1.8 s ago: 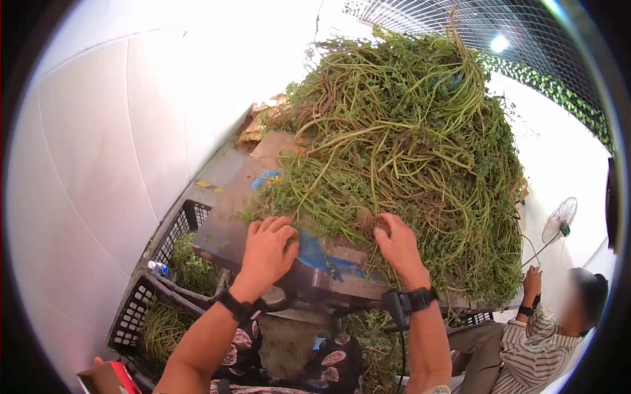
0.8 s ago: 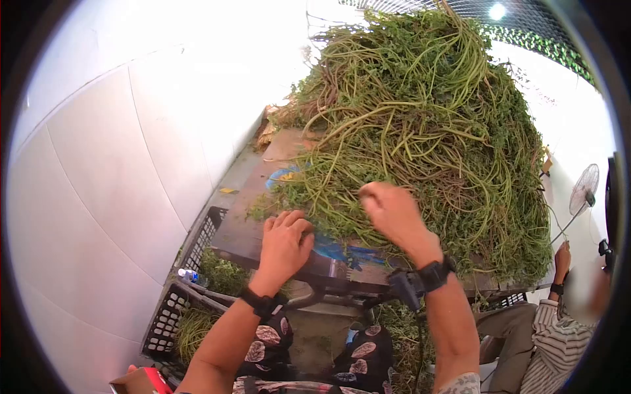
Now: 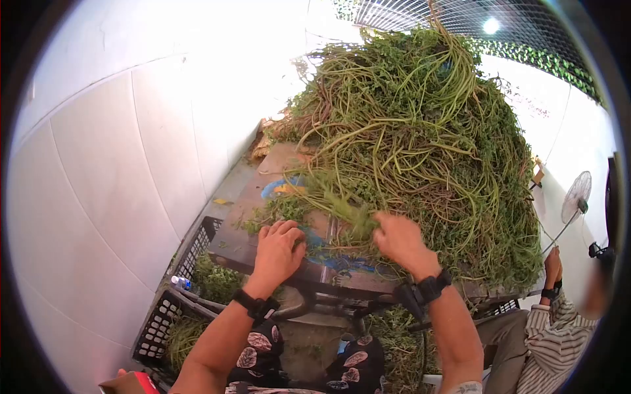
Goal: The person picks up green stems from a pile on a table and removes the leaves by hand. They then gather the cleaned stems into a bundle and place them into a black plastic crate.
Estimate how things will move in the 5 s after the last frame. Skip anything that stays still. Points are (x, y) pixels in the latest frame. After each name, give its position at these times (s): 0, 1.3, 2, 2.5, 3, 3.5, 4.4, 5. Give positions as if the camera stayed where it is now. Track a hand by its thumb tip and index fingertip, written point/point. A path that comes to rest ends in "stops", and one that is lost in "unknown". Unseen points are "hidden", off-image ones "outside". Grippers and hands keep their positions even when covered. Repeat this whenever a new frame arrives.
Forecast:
bunch of long green stems: (345, 210) (335, 244) (399, 189) (509, 195) (391, 332) (410, 337) hidden hidden
thick curved green stem: hidden hidden hidden (322, 201) (324, 211) (322, 218) (313, 234) (348, 288)
left hand: (301, 245)/(301, 239) (296, 212)/(306, 208) (297, 217)/(304, 216) (303, 225)/(307, 220) (306, 224)/(309, 216) (309, 228)/(310, 221) (307, 242)/(314, 252) (339, 330)/(339, 328)
right hand: (379, 232)/(381, 222) (371, 262)/(370, 248) (436, 227)/(425, 243) (493, 257)/(478, 269) (425, 350)/(414, 354) (429, 356)/(428, 354) (412, 336)/(404, 331) (363, 311)/(361, 291)

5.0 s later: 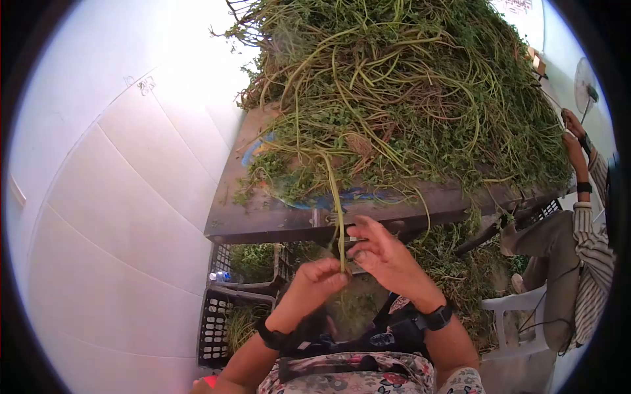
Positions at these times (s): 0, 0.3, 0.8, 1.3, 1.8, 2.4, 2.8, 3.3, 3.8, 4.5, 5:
thick curved green stem: (340, 227) (356, 241) (329, 251) (329, 259) (326, 258) (320, 258) (299, 246) (307, 250) (304, 252) (300, 251) (293, 248)
left hand: (346, 278)/(347, 275) (353, 305)/(358, 300) (324, 278)/(326, 270) (326, 279)/(327, 277) (326, 280)/(328, 275) (321, 277)/(324, 274) (306, 268)/(311, 265) (312, 273)/(317, 270) (313, 272)/(318, 269) (310, 272)/(312, 266) (301, 268)/(302, 264)
right hand: (358, 250)/(355, 225) (350, 273)/(338, 263) (332, 296)/(332, 284) (341, 286)/(339, 281) (356, 268)/(349, 263) (383, 254)/(381, 246) (345, 285)/(339, 281) (340, 296)/(335, 293) (345, 286)/(339, 287) (357, 276)/(353, 275) (346, 296)/(345, 289)

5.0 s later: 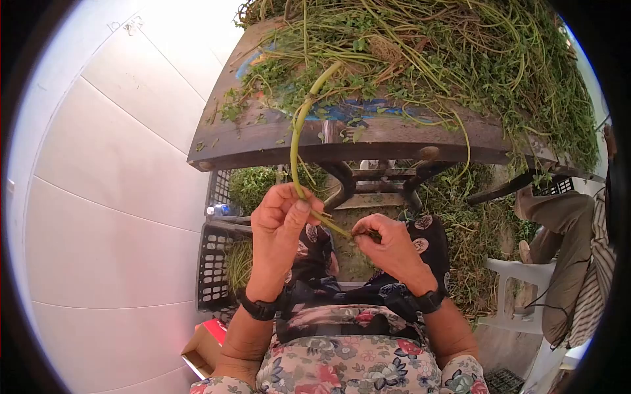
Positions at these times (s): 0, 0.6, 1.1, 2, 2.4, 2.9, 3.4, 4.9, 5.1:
thick curved green stem: (295, 172) (290, 171) (284, 171) (266, 169) (265, 171) (283, 188) (256, 211) (215, 220) (220, 218)
small clump of green leaves: hidden hidden hidden (380, 243) (369, 245) (359, 260) (370, 242) (302, 186) hidden
left hand: (305, 200)/(307, 194) (300, 198)/(304, 192) (293, 194)/(301, 190) (278, 193)/(286, 191) (276, 191)/(282, 188) (327, 239)/(334, 238) (321, 235)/(330, 233) (266, 273)/(275, 268) (266, 273)/(275, 266)
right hand: (359, 238)/(358, 229) (366, 232)/(362, 229) (352, 248)/(347, 245) (384, 219)/(378, 218) (360, 244)/(357, 238) (350, 248)/(348, 237) (361, 243)/(361, 232) (307, 190)/(306, 184) (296, 182)/(292, 185)

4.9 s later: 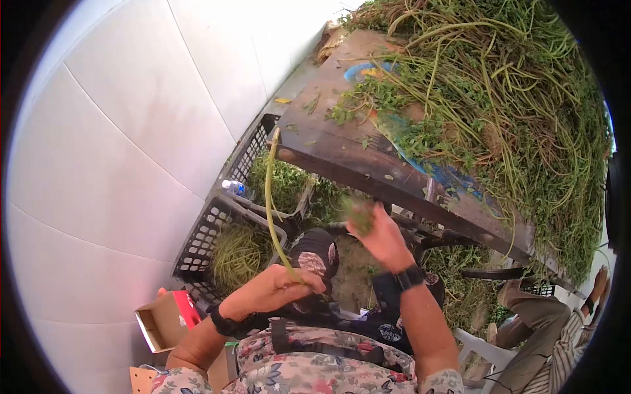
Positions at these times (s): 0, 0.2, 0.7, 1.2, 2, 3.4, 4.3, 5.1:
thick curved green stem: (270, 217) (276, 216) (392, 247) (378, 267) (365, 260) hidden hidden hidden
left hand: (309, 293)/(319, 289) (309, 292)/(319, 287) (319, 302)/(325, 300) (332, 279)/(343, 265) (339, 260)/(343, 252) (288, 236)/(298, 222) (417, 204)/(432, 181) (431, 193)/(441, 176)
right hand: (363, 220)/(360, 212) (356, 209)/(345, 207) (368, 263)/(356, 265) (428, 246)/(417, 239) (412, 255)/(401, 252) (487, 208)/(479, 191) (493, 154)/(487, 147) (469, 167)/(468, 150)

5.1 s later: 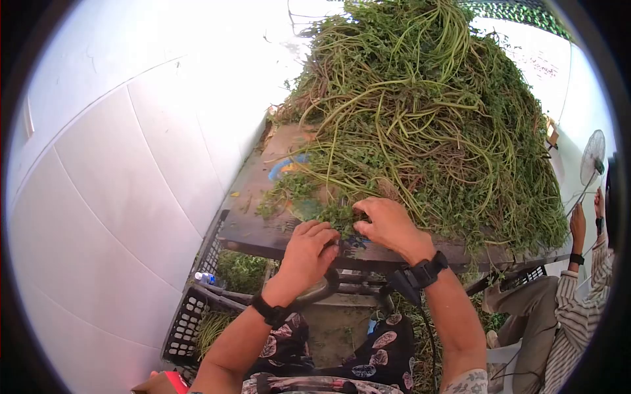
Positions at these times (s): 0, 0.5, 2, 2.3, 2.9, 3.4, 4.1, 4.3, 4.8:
thin short green stem: (347, 217) (372, 230) (323, 302) (315, 298) (310, 306) (315, 297) (310, 295) stops
left hand: (333, 249)/(336, 235) (325, 245)/(327, 225) (326, 301)/(330, 308) (307, 285)/(316, 296) (323, 307)/(327, 305) (310, 289)/(320, 296) (309, 290)/(319, 300) (310, 289)/(322, 295) (306, 289)/(316, 294)
right hand: (362, 220)/(360, 208) (403, 229)/(397, 226) (344, 318)/(344, 312) (346, 320)/(343, 318) (358, 307)/(352, 308) (347, 311)/(340, 311) (355, 310)/(347, 303) (336, 323)/(330, 315) (346, 313)/(340, 313)

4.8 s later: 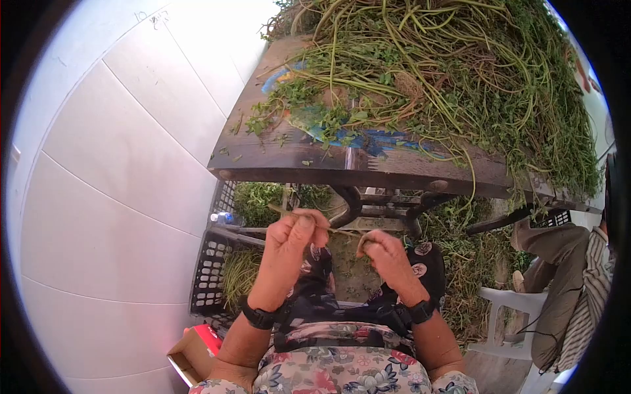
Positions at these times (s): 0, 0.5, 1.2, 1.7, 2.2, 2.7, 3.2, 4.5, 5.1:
thin short green stem: (317, 227) (334, 229) (332, 217) (346, 239) (267, 229) hidden hidden hidden hidden
small clump of green leaves: (369, 252) (361, 249) (347, 243) (360, 264) (379, 241) (374, 244) (324, 249) hidden hidden
small leafy green sprig: hidden hidden hidden hidden hidden hidden hidden (404, 150) (369, 152)
left hand: (310, 217)/(326, 224) (340, 230)/(350, 233) (328, 214)/(355, 210) (347, 241)/(366, 242) (256, 226)/(282, 225) (240, 248)/(244, 241) (320, 232)/(333, 233) (325, 226)/(337, 228) (330, 137)/(343, 134)
right hand: (368, 244)/(360, 245) (382, 225)/(376, 221) (342, 250)/(337, 230) (356, 248)/(345, 229) (379, 228)/(375, 222) (377, 232)/(375, 226) (324, 258)/(327, 233) (448, 159)/(443, 148) (377, 101)/(368, 86)

